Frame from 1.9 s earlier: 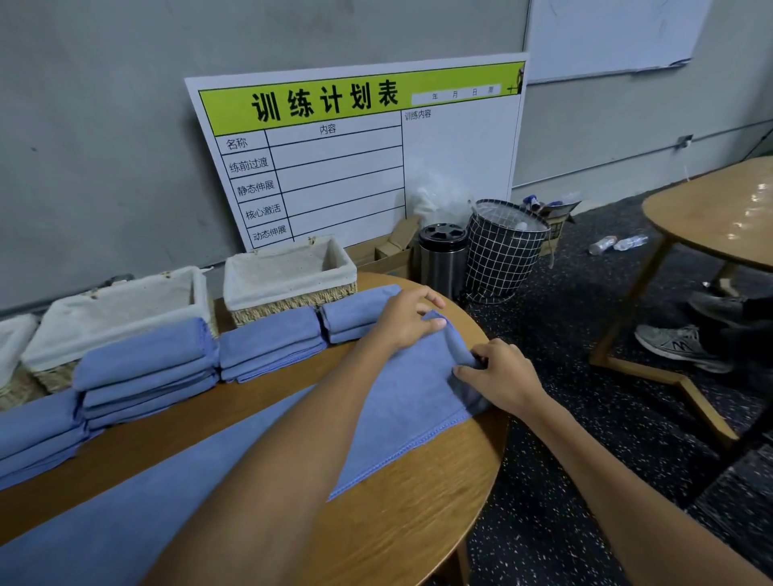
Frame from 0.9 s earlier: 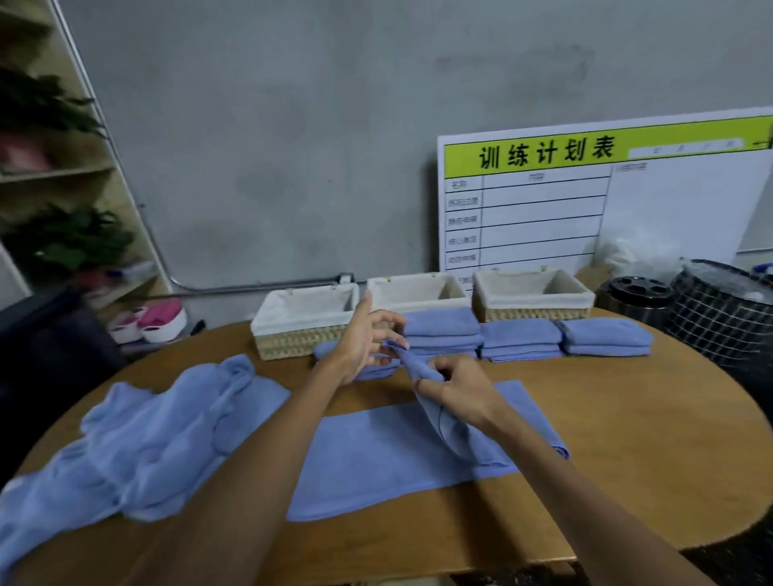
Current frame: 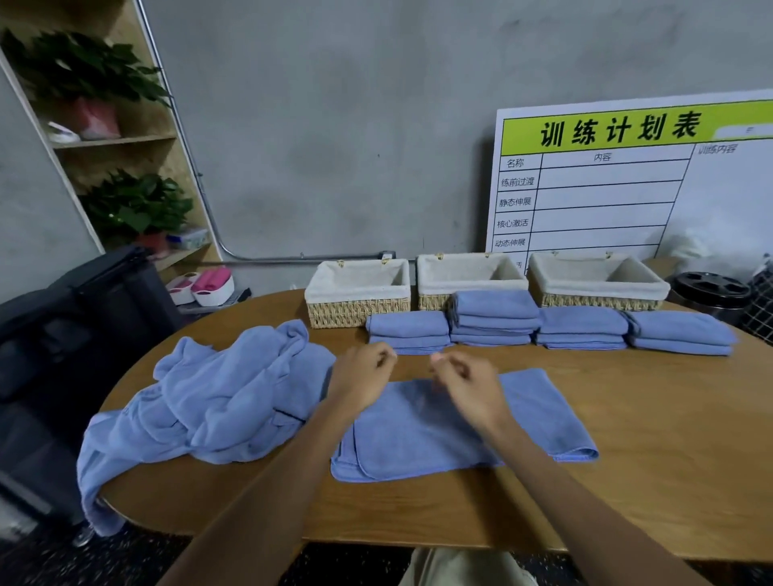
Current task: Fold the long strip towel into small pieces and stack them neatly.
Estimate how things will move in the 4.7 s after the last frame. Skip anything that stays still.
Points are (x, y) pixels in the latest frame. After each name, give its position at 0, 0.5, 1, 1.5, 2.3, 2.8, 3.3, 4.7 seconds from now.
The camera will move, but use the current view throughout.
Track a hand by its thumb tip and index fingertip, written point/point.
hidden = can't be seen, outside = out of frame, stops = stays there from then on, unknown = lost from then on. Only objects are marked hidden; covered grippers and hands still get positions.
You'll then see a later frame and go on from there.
blue towel: (453, 429) (453, 429) (453, 429) (506, 427) (530, 408) (494, 403) (486, 407) (483, 393)
left hand: (390, 354)/(391, 365) (460, 414)/(447, 375) (430, 406)/(413, 376) (586, 363)/(583, 357) (582, 323)/(593, 320) (473, 271)/(501, 307) (449, 346)/(462, 359) (449, 326)/(453, 323)
right hand: (434, 351)/(438, 381) (502, 399)/(491, 369) (544, 391)/(559, 377) (598, 383)/(612, 387) (646, 363)/(661, 338) (526, 381)/(525, 348) (478, 394)/(480, 402) (503, 347)/(500, 327)

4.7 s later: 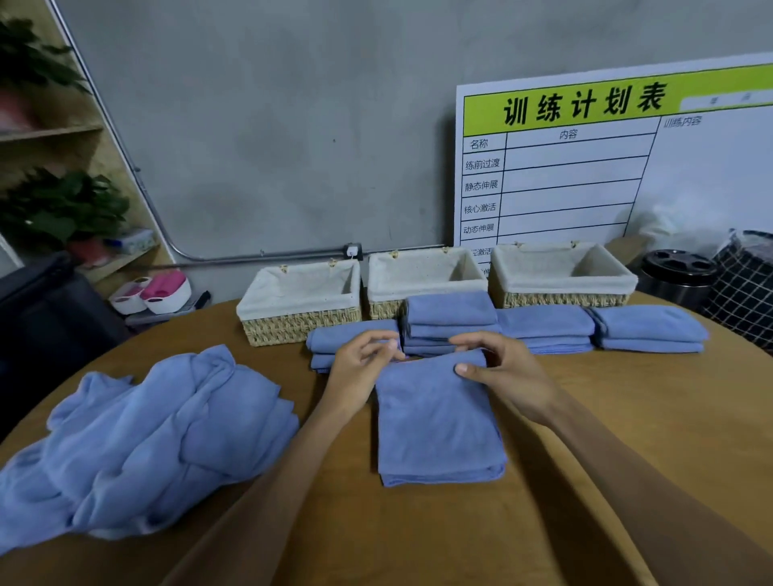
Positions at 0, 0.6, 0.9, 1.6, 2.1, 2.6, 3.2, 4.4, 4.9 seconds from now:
blue towel: (437, 417) (446, 474) (446, 469) (388, 358) (354, 327) (356, 332) (354, 322) stops
blue towel with YOGA print: (199, 423) (199, 423) (199, 423) (199, 423) (199, 423) (199, 423) (199, 423) (212, 435) (184, 414)
left hand: (393, 345)/(398, 340) (421, 419)/(421, 400) (432, 449)/(421, 412) (368, 344)/(351, 328) (332, 321)/(304, 318) (336, 329)/(309, 324) (358, 389)/(358, 396) (197, 391)/(200, 396) (260, 376)/(265, 377)
right hand: (455, 367)/(451, 343) (476, 416)/(469, 404) (462, 439)/(464, 421) (423, 340)/(432, 327) (384, 316)/(385, 291) (396, 319)/(382, 294) (427, 380)/(421, 373) (228, 419)/(246, 419) (264, 342)/(254, 365)

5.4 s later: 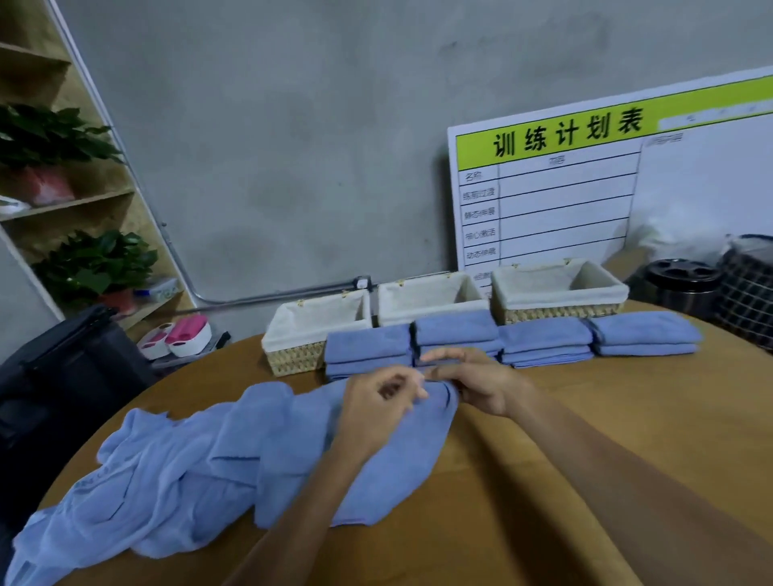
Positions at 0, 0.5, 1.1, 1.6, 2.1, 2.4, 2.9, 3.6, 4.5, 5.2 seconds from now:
blue towel with YOGA print: (320, 441) (490, 431) (475, 385) (468, 340) (454, 348) (444, 341) (449, 358) (450, 440) (455, 474) (460, 463)
left hand: (415, 377)/(424, 386) (535, 355)/(536, 365) (403, 336)/(393, 334) (347, 243)/(319, 264) (306, 248)/(288, 261) (278, 242)/(260, 261) (232, 249)/(208, 257) (315, 349)/(303, 359) (314, 446)/(297, 442) (313, 460)/(301, 463)
right hand: (423, 377)/(420, 365) (562, 347)/(557, 341) (545, 288)/(557, 295) (555, 221)/(610, 240) (553, 227)/(622, 240) (564, 211)/(627, 230) (633, 173)/(709, 195) (539, 319)/(579, 325) (591, 402)/(614, 413) (598, 419)/(604, 429)

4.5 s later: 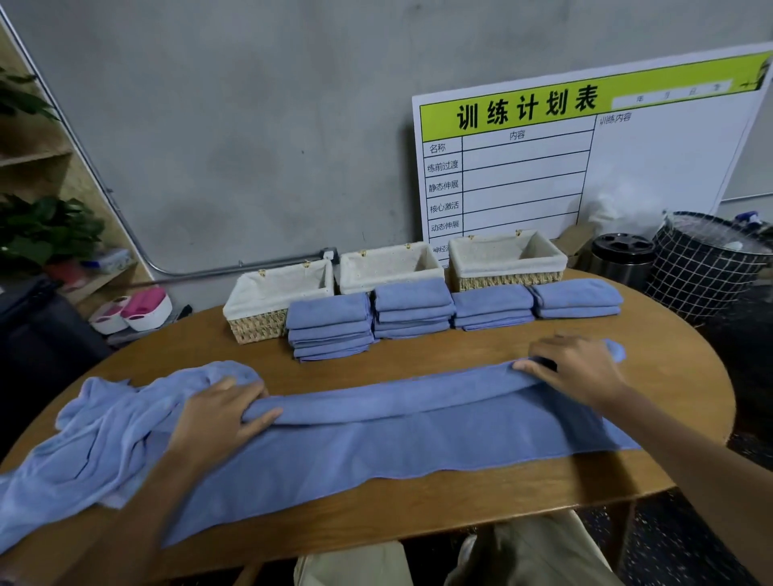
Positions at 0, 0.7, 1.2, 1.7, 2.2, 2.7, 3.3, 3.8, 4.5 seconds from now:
blue towel with YOGA print: (405, 423) (410, 414) (407, 421) (405, 420) (376, 426) (395, 420) (391, 428) (399, 418) (399, 418)
left hand: (274, 403)/(258, 401) (273, 416)/(263, 421) (277, 462)/(266, 454) (261, 445)/(245, 457) (462, 430)/(457, 430) (511, 438)/(502, 435) (506, 446)/(499, 447) (543, 427)/(536, 386) (544, 407)/(520, 365)
right hand: (521, 356)/(542, 365) (528, 370)/(534, 380) (541, 412)/(551, 404) (549, 405)/(553, 406) (590, 405)/(591, 408) (620, 418)/(618, 415) (631, 423)/(631, 425) (583, 346)/(588, 361) (562, 387)/(551, 354)

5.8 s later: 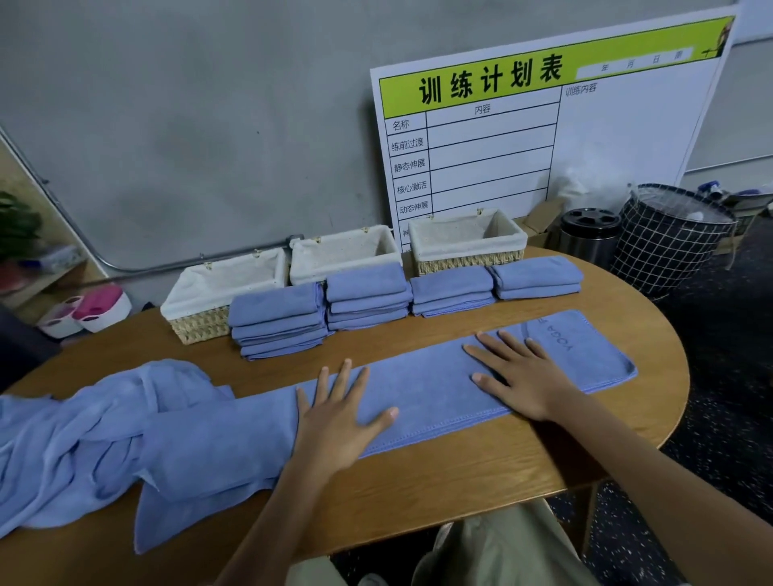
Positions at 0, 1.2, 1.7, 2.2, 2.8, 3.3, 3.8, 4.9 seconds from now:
blue towel with YOGA print: (393, 399) (372, 407) (344, 413) (354, 410) (395, 399) stops
left hand: (395, 409)/(366, 364) (143, 431)/(162, 413) (145, 425)/(161, 419) (130, 421)/(146, 419) (201, 418)/(222, 414) (233, 443)/(238, 401) (275, 444)/(266, 389) (404, 402)/(386, 359)
right hand: (481, 373)/(467, 340) (176, 487)/(183, 464) (169, 487)/(179, 485) (147, 498)/(158, 498) (225, 424)/(246, 425) (272, 476)/(274, 419) (337, 419)/(337, 377) (409, 394)/(406, 354)

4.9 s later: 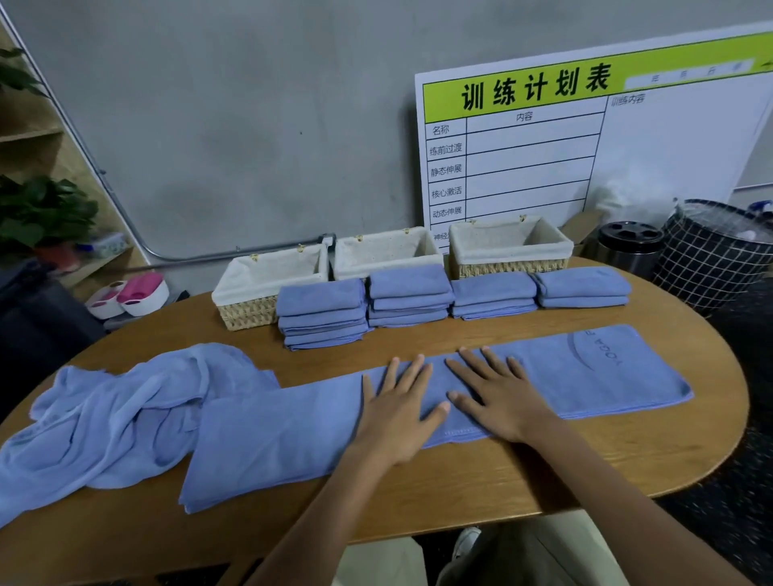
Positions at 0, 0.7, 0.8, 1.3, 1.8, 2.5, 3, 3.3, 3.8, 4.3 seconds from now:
blue towel with YOGA print: (441, 399) (441, 399) (441, 399) (441, 399) (441, 399) (484, 367) (539, 389) (527, 378) (415, 405) (372, 407)
left hand: (447, 401)/(428, 358) (482, 379)/(463, 341) (506, 376)/(489, 340) (527, 379)/(507, 341) (548, 365)/(528, 333) (642, 333)/(637, 335) (638, 305)/(643, 293) (601, 287)/(612, 274) (357, 230)/(402, 262) (203, 265)/(262, 298)
right hand: (455, 393)/(448, 354) (521, 380)/(505, 343) (519, 378)/(505, 343) (564, 367)/(550, 335) (602, 361)/(589, 331) (646, 354)/(632, 343) (660, 347)/(677, 362) (656, 323)/(661, 338) (425, 319)/(433, 334) (262, 369)/(271, 379)

